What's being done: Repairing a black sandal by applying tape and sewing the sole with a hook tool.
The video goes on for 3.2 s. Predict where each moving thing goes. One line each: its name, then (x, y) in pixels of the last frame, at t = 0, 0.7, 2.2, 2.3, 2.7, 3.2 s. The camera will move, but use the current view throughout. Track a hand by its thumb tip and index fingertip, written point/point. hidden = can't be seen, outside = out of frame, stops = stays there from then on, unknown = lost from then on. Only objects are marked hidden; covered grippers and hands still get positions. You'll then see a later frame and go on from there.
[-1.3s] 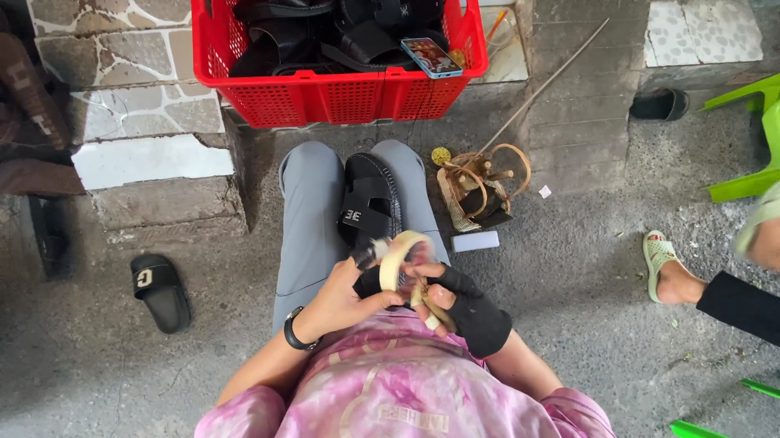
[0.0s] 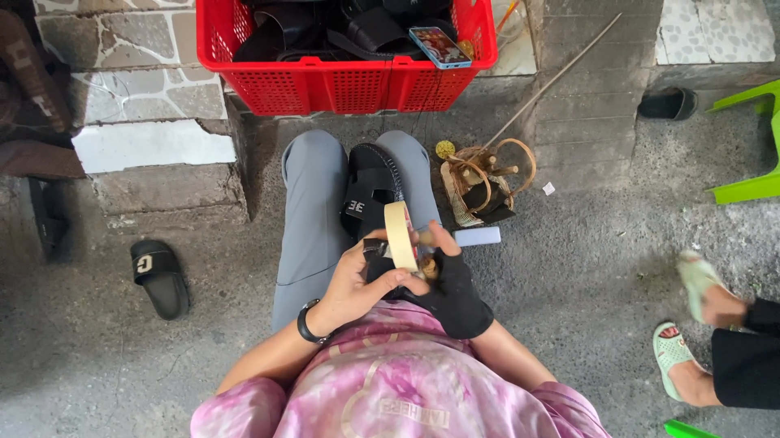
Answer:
roll of cream masking tape: (401, 237) (384, 239) (416, 294) (403, 315) (382, 300) (400, 343)
wooden-handled hook tool: (429, 265) (425, 268) hidden hidden (606, 236) (657, 244)
left hand: (412, 273)/(407, 258) (401, 272)/(383, 270) (406, 332)/(407, 303) (376, 345)/(395, 310) (354, 270)/(368, 291) (420, 316)/(402, 316)
right hand: (431, 257)/(423, 245) (428, 277)/(419, 242) (507, 222)/(513, 212) (545, 242)/(547, 225) (582, 232)/(580, 231) (615, 243)/(614, 240)

